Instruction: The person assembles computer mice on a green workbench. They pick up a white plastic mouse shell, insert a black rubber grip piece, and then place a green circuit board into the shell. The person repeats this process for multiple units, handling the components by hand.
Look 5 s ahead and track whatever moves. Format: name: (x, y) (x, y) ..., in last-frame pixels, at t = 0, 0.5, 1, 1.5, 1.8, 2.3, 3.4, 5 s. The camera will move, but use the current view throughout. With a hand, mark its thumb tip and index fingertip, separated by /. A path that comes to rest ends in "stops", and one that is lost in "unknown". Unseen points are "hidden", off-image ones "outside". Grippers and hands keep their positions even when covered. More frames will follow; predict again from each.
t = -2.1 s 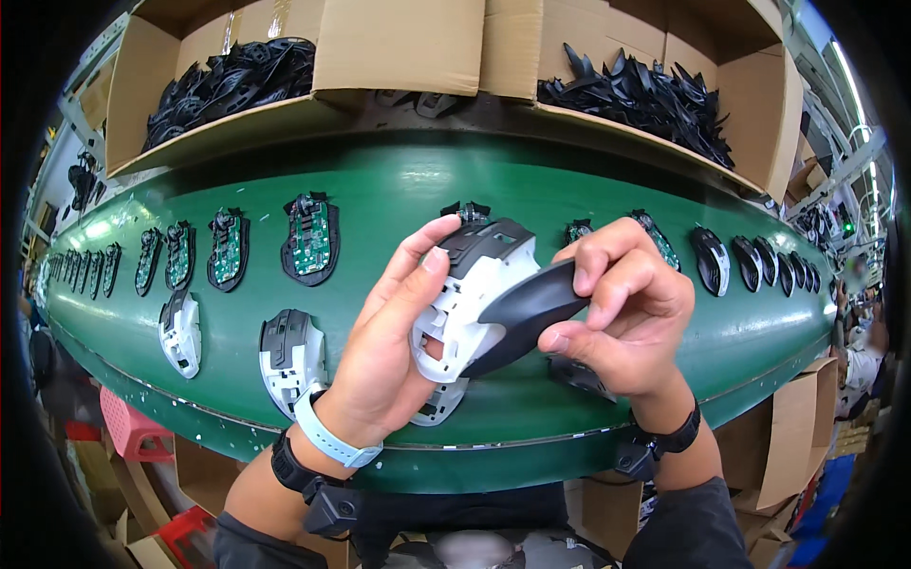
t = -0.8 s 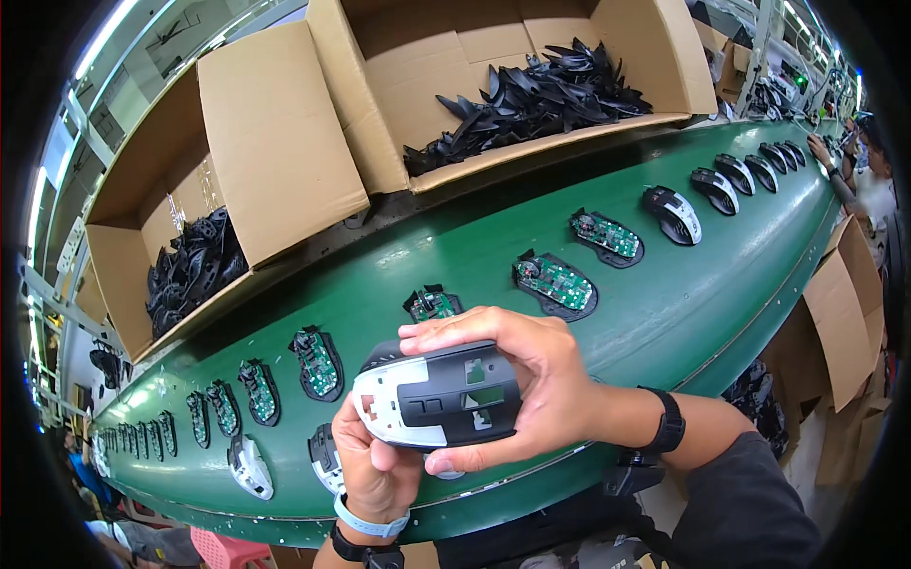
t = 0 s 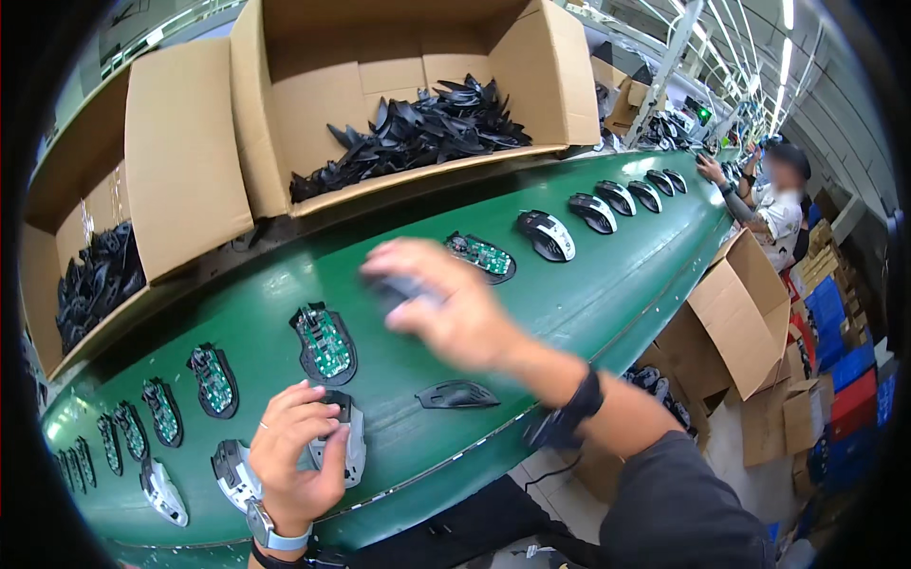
white and black mouse shell: (404, 290) (485, 253) (473, 253) (479, 253) (482, 252) (537, 234) stops
white and black mouse shell: (339, 438) (339, 438) (339, 438) (339, 438) (339, 438) (339, 438) (339, 438) (371, 381)
black rubber grip piece: (457, 395) (457, 395) (457, 395) (457, 395) (457, 395) (511, 379) (387, 147) hidden
left hand: (339, 429)/(333, 428) (327, 434)/(318, 435) (319, 433)/(311, 434) (325, 439)/(320, 439) (307, 418)/(298, 412) (393, 391)/(385, 385) (402, 386)/(389, 384) (415, 423)/(341, 350)
right hand: (399, 321)/(374, 270) (496, 273)/(463, 249) (462, 265)/(459, 232) (468, 260)/(464, 235) (470, 257)/(468, 234) (531, 377)/(524, 345) (395, 160)/(403, 139) (396, 409)/(379, 397)

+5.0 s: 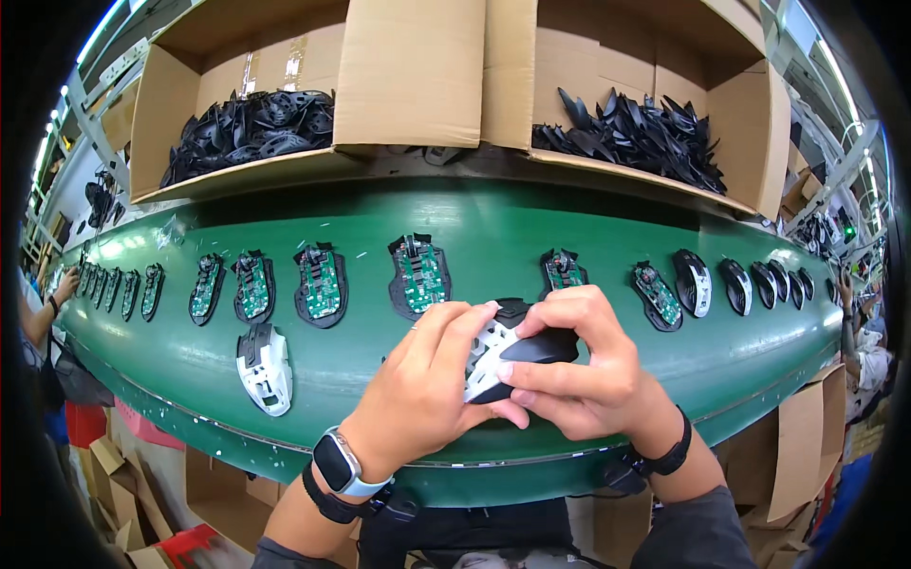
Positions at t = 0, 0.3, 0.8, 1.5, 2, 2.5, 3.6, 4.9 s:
white and black mouse shell: (495, 353) (496, 352) (502, 351) (459, 307) (696, 285) (660, 302) (670, 299) hidden
white and black mouse shell: (265, 400) (265, 400) (265, 400) (265, 400) (265, 400) (265, 400) (265, 400) (428, 350)
black rubber grip piece: (534, 356) (527, 370) (538, 405) hidden hidden hidden hidden hidden
left hand: (523, 419)/(487, 306) (526, 423)/(499, 309) (454, 411)/(454, 317) (474, 363)/(447, 313) (488, 388)/(487, 387) (469, 378)/(469, 375) (447, 382)/(446, 376) (467, 387)/(456, 311)
right hand: (516, 397)/(513, 378) (520, 402)/(532, 321) (498, 424)/(561, 273) (465, 357)/(496, 244) (680, 301)/(678, 264) (659, 316)/(648, 282) (662, 305)/(653, 272) (580, 116)/(589, 109)

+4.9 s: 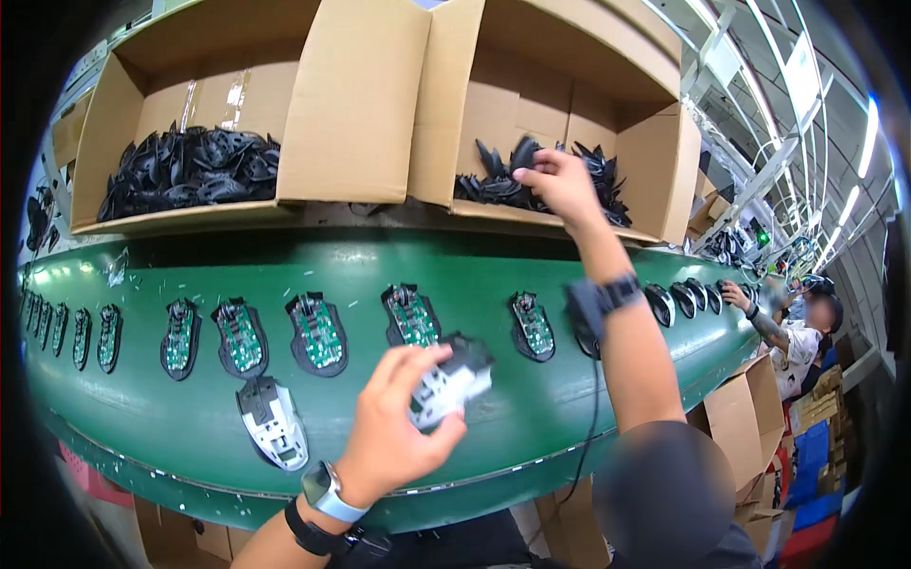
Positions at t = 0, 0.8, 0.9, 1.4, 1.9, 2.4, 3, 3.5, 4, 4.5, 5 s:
white and black mouse shell: (450, 381) (419, 358) (411, 355) (414, 357) (450, 364) (440, 387) (443, 387) (507, 352) (546, 321) (567, 322) (567, 322)
white and black mouse shell: (272, 424) (272, 424) (272, 424) (272, 424) (272, 424) (272, 424) (272, 424) (272, 424) (272, 424) (289, 424) (300, 433)
black rubber grip piece: (524, 156) (453, 359) (447, 358) (441, 375) hidden hidden hidden hidden hidden hidden hidden
left hand: (453, 411)/(439, 351) (451, 425)/(426, 334) (449, 423)/(418, 332) (432, 415)/(420, 345) (400, 417)/(384, 369) (360, 416)/(377, 358) (379, 430)/(377, 364) (431, 434)/(437, 421) (429, 431)/(428, 428) (337, 445)/(278, 419) (311, 479)/(283, 413)
right hand: (517, 179)/(523, 172) (449, 380)/(480, 300) (445, 378)/(476, 303) (440, 395)/(466, 303) (435, 431)/(481, 315) (416, 445)/(459, 325) (426, 440)/(448, 330) (472, 354)/(478, 315) (534, 323)/(532, 296) (511, 231)/(515, 226) (473, 173)/(466, 162)

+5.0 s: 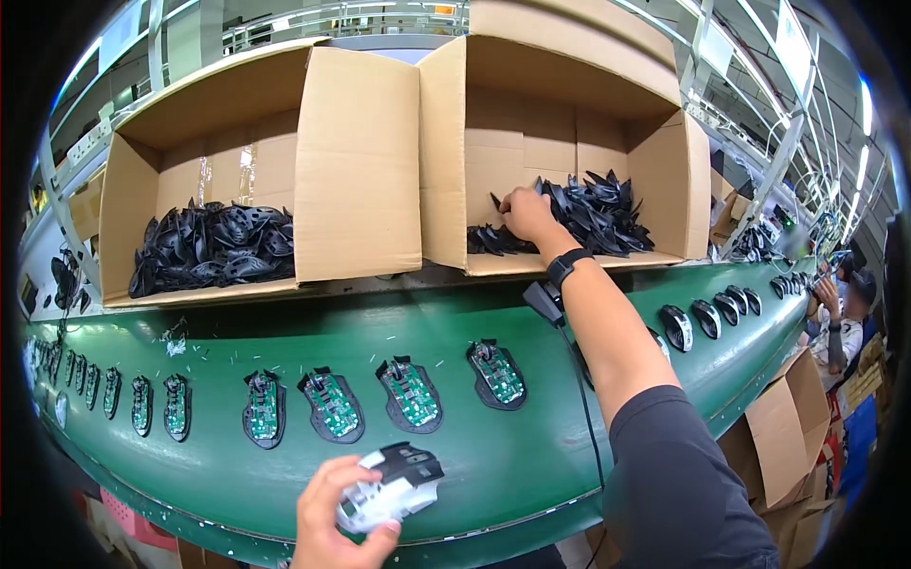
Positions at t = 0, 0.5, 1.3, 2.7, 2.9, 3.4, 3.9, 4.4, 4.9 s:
white and black mouse shell: (387, 488) (416, 431) (431, 451) (426, 447) (407, 418) (523, 363) (518, 363) (530, 341) (547, 303)
black rubber grip piece: (501, 205) (467, 433) (463, 473) hidden hidden hidden hidden hidden hidden
left hand: (398, 523)/(369, 471) (442, 476)/(419, 411) (441, 505)/(436, 445) (394, 487)/(378, 432) (423, 457)/(415, 431) (433, 471)/(432, 467) (424, 471)/(420, 468) (437, 436)/(418, 406) (447, 442)/(430, 422)
right hand: (510, 219)/(502, 209) (475, 426)/(458, 414) (441, 492)/(436, 385) (433, 483)/(439, 388) (384, 457)/(413, 373) (519, 362)/(515, 334) (512, 371)/(509, 343) (531, 348)/(524, 320) (547, 302)/(540, 281)

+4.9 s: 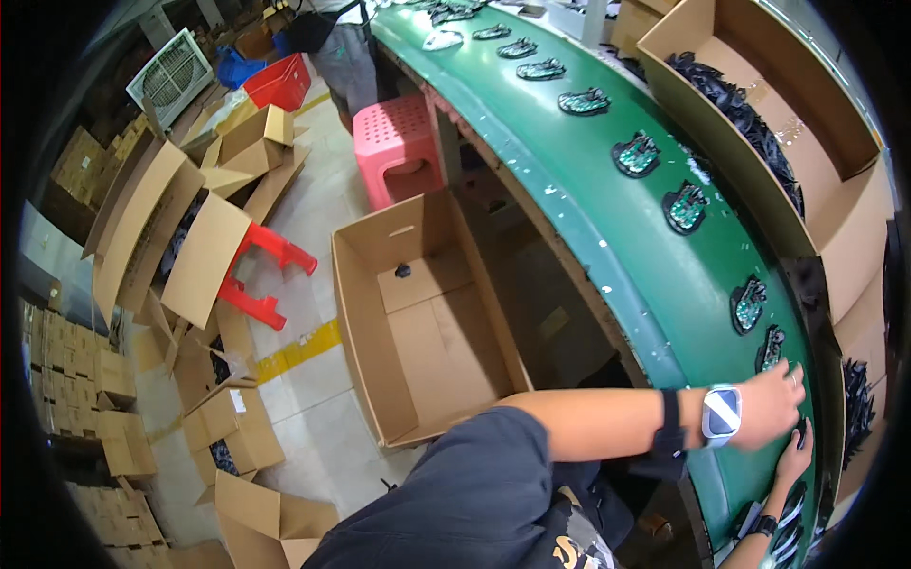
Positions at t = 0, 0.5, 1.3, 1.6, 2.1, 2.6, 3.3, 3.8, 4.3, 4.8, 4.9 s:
white and black mouse shell: (801, 434) (804, 433) hidden hidden hidden hidden hidden hidden (785, 493) stops
white and black mouse shell: hidden hidden hidden hidden hidden hidden (813, 325) (800, 317) (782, 427) (745, 478) (745, 478)
open cardboard box: (424, 316) (416, 315) (321, 325) (335, 344) (483, 413) stops
small black plastic button insert: (403, 270) (403, 270) (350, 271) (379, 288) (465, 349) hidden hidden (649, 368) (752, 432) (774, 454) (777, 459)
left hand: (768, 427)/(775, 408) (437, 448)/(438, 424) (382, 379)/(372, 374) (363, 446)/(366, 434) (437, 392)/(441, 388) (477, 386)/(478, 384) (458, 387)/(450, 380) (655, 382)/(662, 356) (769, 440)/(761, 431) (769, 460)/(772, 450) (727, 474)/(758, 451)
right hand: (800, 433)/(810, 419) (803, 430)/(813, 417) (813, 430)/(821, 418) (811, 430)/(819, 417) (819, 434)/(826, 421) (800, 481)/(812, 469) (801, 410)/(808, 399) (800, 315)/(813, 310) (752, 455)/(763, 446) (770, 462)/(791, 456) (772, 461)/(784, 453)

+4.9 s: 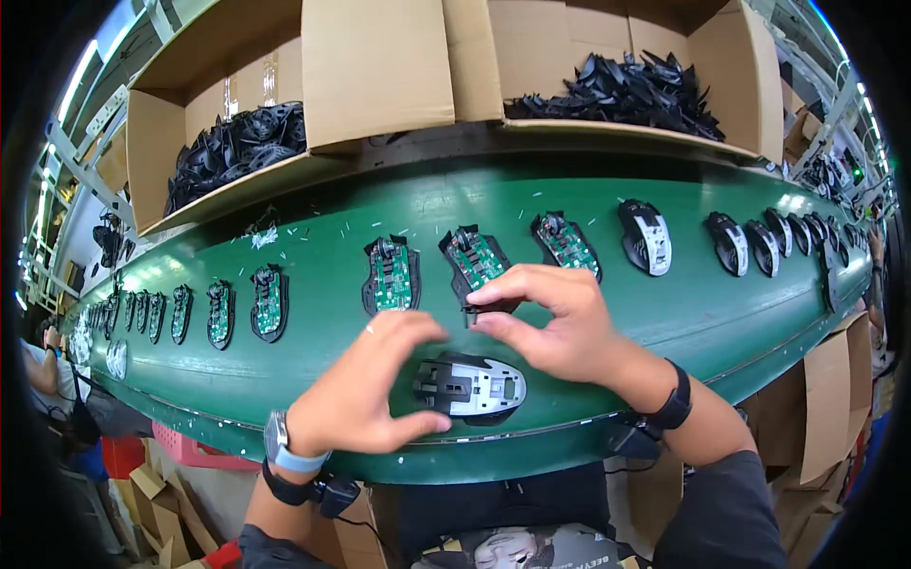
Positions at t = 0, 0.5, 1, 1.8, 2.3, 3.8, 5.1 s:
white and black mouse shell: (470, 387) (442, 358) (437, 345) (429, 354) (419, 342) (386, 335) (468, 288)
small black plastic button insert: (488, 309) (473, 341) (447, 348) (429, 352) (417, 339) (390, 331) hidden
left hand: (443, 414)/(447, 346) (433, 302)/(433, 310) (415, 323)/(423, 293) (429, 385)/(430, 280) (411, 365)/(411, 276) (391, 353)/(374, 268) (448, 323)/(427, 270)
right hand: (480, 325)/(472, 303) (478, 337)/(464, 313) (469, 350)/(463, 334) (474, 360)/(445, 349) (431, 355)/(429, 328) (403, 324)/(400, 274) (479, 310)/(472, 248)

